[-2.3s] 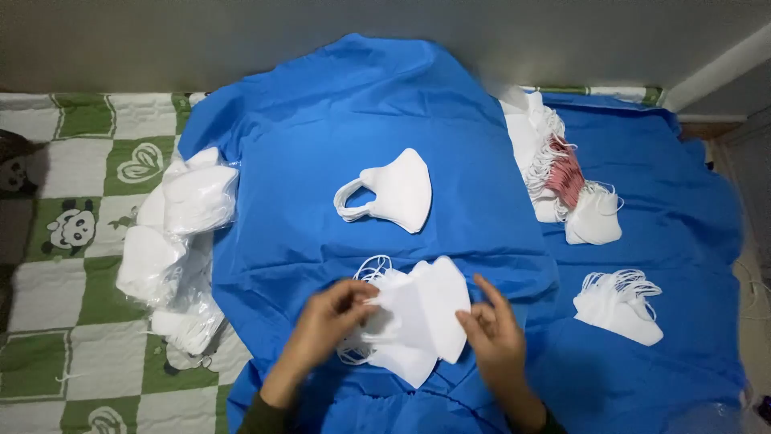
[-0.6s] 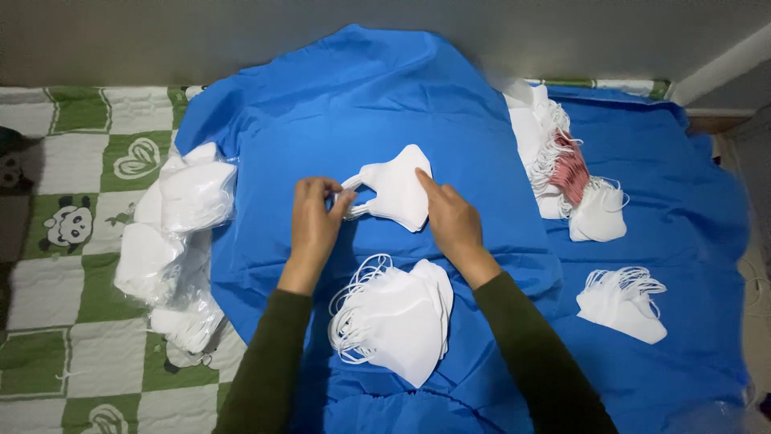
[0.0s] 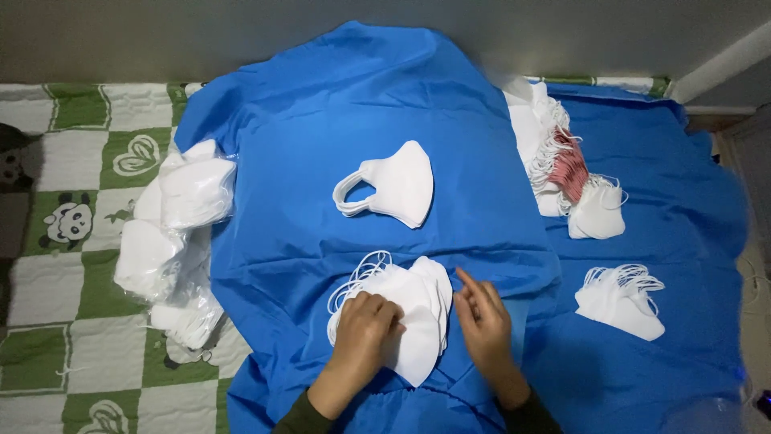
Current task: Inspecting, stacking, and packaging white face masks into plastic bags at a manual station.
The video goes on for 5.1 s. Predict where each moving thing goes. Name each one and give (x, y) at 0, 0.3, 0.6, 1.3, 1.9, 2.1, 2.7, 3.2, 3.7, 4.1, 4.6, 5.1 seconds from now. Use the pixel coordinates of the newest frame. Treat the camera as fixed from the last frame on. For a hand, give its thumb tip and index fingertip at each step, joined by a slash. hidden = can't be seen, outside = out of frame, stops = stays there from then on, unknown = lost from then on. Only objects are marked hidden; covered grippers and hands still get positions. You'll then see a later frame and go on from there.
white face mask: (406, 329) (411, 330) (416, 316) (403, 190) (399, 181) stops
white face mask: hidden hidden hidden (395, 312) (395, 312) (395, 312) (395, 312) (395, 312) (399, 314) (399, 314) (405, 326) (409, 289)
left hand: (402, 329)/(399, 320) (405, 332)/(399, 325) (395, 328)/(391, 302) (346, 194)/(348, 187) (346, 187)/(344, 172) (348, 187)/(347, 170) (349, 189)/(347, 174) (378, 268)/(379, 257) (399, 315)/(396, 290) (399, 317)/(400, 286) (406, 327)/(402, 311) (385, 294)/(380, 259)
right hand: (454, 298)/(458, 270) (434, 350)/(441, 312) (447, 337)/(458, 298) (434, 205)/(438, 177) (426, 196)/(428, 165) (424, 195)/(424, 168) (424, 194)/(422, 169) (450, 259)/(446, 238) (425, 333)/(433, 303) (425, 335)/(425, 309) (439, 336)/(437, 328) (445, 303)/(456, 269)

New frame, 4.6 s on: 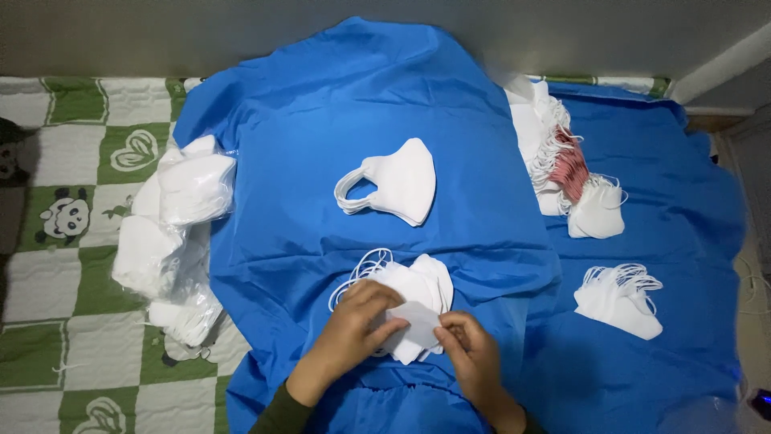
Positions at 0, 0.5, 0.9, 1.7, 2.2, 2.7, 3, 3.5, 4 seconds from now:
white face mask: (404, 324) (408, 287) (407, 206) (399, 180) stops
left hand: (405, 326)/(401, 309) (384, 292)/(379, 257) (354, 199)/(351, 181) (349, 185)/(349, 165) (350, 187)/(353, 169) (357, 241)/(351, 226) (394, 310)/(398, 283) (394, 310)/(396, 283) (402, 314)/(394, 306)
right hand: (438, 334)/(436, 326) (445, 301)/(455, 267) (445, 217)/(447, 188) (432, 191)/(432, 162) (427, 191)/(423, 167) (446, 232)/(451, 205) (445, 294)/(448, 269) (421, 326)/(430, 304) (431, 330)/(432, 327)

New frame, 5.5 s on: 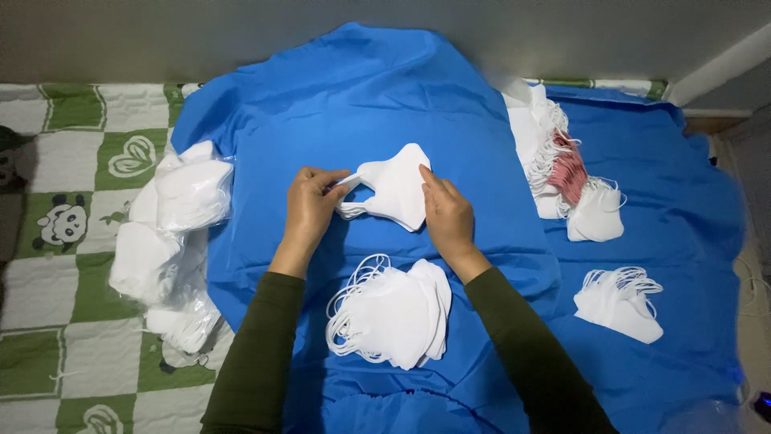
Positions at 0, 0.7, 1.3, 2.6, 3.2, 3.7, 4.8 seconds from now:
white face mask: (392, 316) (392, 316) (392, 316) (396, 321) (395, 326) (405, 305) (394, 186)
left hand: (346, 189)/(348, 173) (346, 192)/(349, 176) (375, 285)/(379, 273) (388, 309)/(382, 307) (391, 314)/(387, 285) (383, 302)/(382, 281) (342, 191)/(344, 171)
right hand: (427, 187)/(421, 164) (423, 188)/(414, 169) (454, 226)/(458, 200) (429, 335)/(428, 310) (420, 348)/(420, 334) (441, 318)/(448, 284) (426, 189)/(419, 169)

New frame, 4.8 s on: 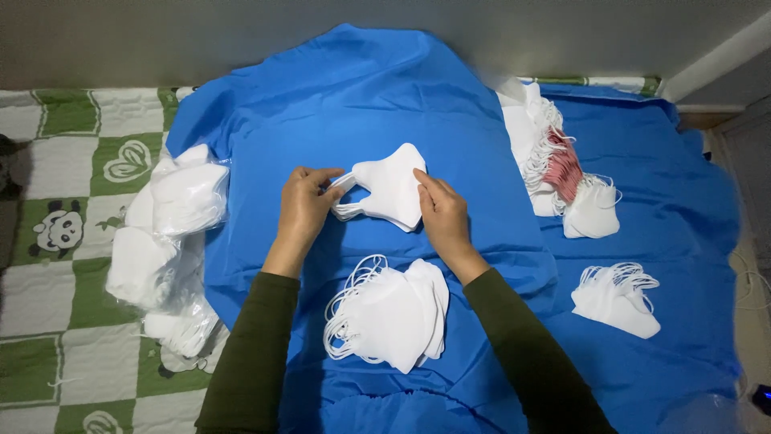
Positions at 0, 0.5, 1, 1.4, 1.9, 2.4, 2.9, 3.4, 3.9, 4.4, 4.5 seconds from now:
white face mask: (390, 321) (390, 321) (390, 321) (390, 321) (395, 326) (397, 328) (412, 305) (400, 204) (394, 184) stops
left hand: (338, 191)/(340, 172) (344, 193)/(344, 178) (335, 225)/(322, 209) (391, 322)/(391, 295) (389, 313)/(389, 302) (392, 319)/(387, 315) (370, 305)/(371, 287) (342, 198)/(340, 187) (342, 191)/(344, 171) (340, 192)/(342, 172) (339, 197)/(340, 173)
right hand: (422, 188)/(414, 168) (419, 192)/(411, 171) (438, 230)/(432, 212) (431, 309)/(428, 287) (430, 325)/(428, 299) (419, 339)/(426, 311) (444, 318)/(452, 280) (433, 212)/(435, 185) (422, 188)/(420, 164) stops

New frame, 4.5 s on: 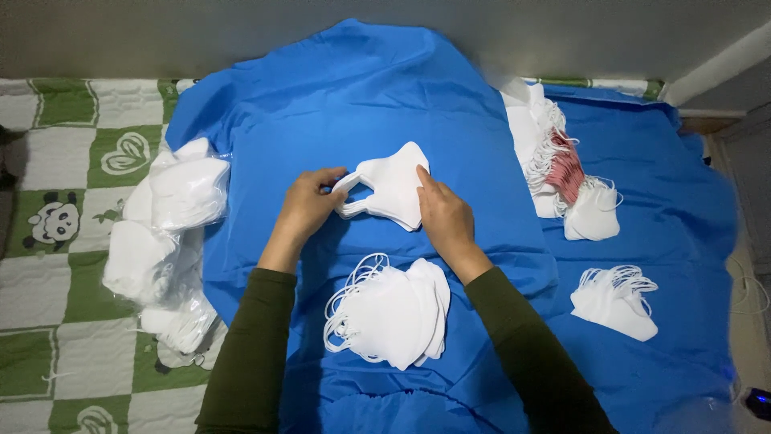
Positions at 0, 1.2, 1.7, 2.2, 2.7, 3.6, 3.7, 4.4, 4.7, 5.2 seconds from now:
white face mask: (390, 316) (390, 316) (393, 320) (404, 309) (404, 218) (393, 183) stops
left hand: (342, 195)/(343, 170) (386, 318)/(386, 293) (384, 306)/(378, 303) (385, 309)/(381, 286) (347, 213)/(350, 195) (343, 191)/(343, 166) (343, 190)/(343, 167) (375, 285)/(380, 274) (390, 306)/(381, 275) (397, 306)/(390, 300)
right hand: (422, 188)/(420, 163) (423, 318)/(426, 282) (423, 322)/(428, 285) (443, 311)/(454, 274) (445, 217)/(437, 190) (428, 187)/(416, 161) (427, 186)/(412, 159) (454, 243)/(453, 219) (428, 314)/(426, 289) (415, 327)/(418, 305)

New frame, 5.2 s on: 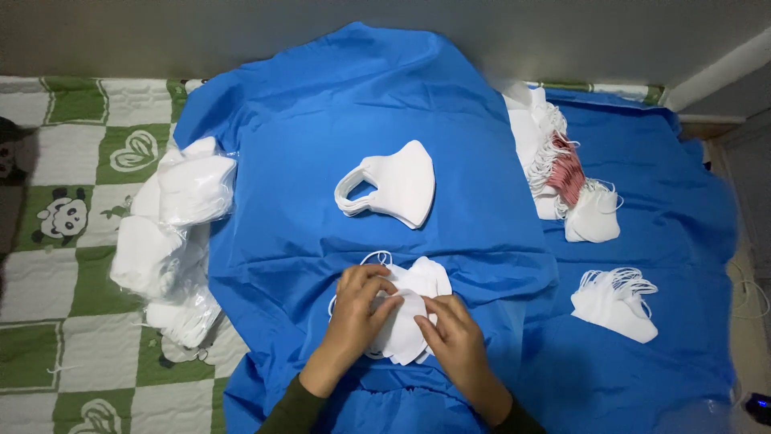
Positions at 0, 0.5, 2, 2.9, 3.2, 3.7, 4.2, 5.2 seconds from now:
white face mask: (399, 316) (403, 314) (398, 182) hidden hidden hidden hidden hidden
stack of white face masks: (399, 187) (399, 187) (399, 187) (396, 198) stops
left hand: (401, 301)/(394, 295) (391, 305)/(389, 301) (351, 190)/(348, 166) (385, 217)/(386, 169) (405, 222)/(393, 171) (406, 219)/(394, 182) (406, 211)/(399, 187) (392, 219)/(394, 182)
right hand: (419, 322)/(421, 300) (430, 324)/(435, 291) (424, 178)/(419, 162) (412, 211)/(415, 177) (410, 226)/(442, 171) (394, 230)/(434, 173) (410, 228)/(451, 171) (410, 215)/(413, 186)

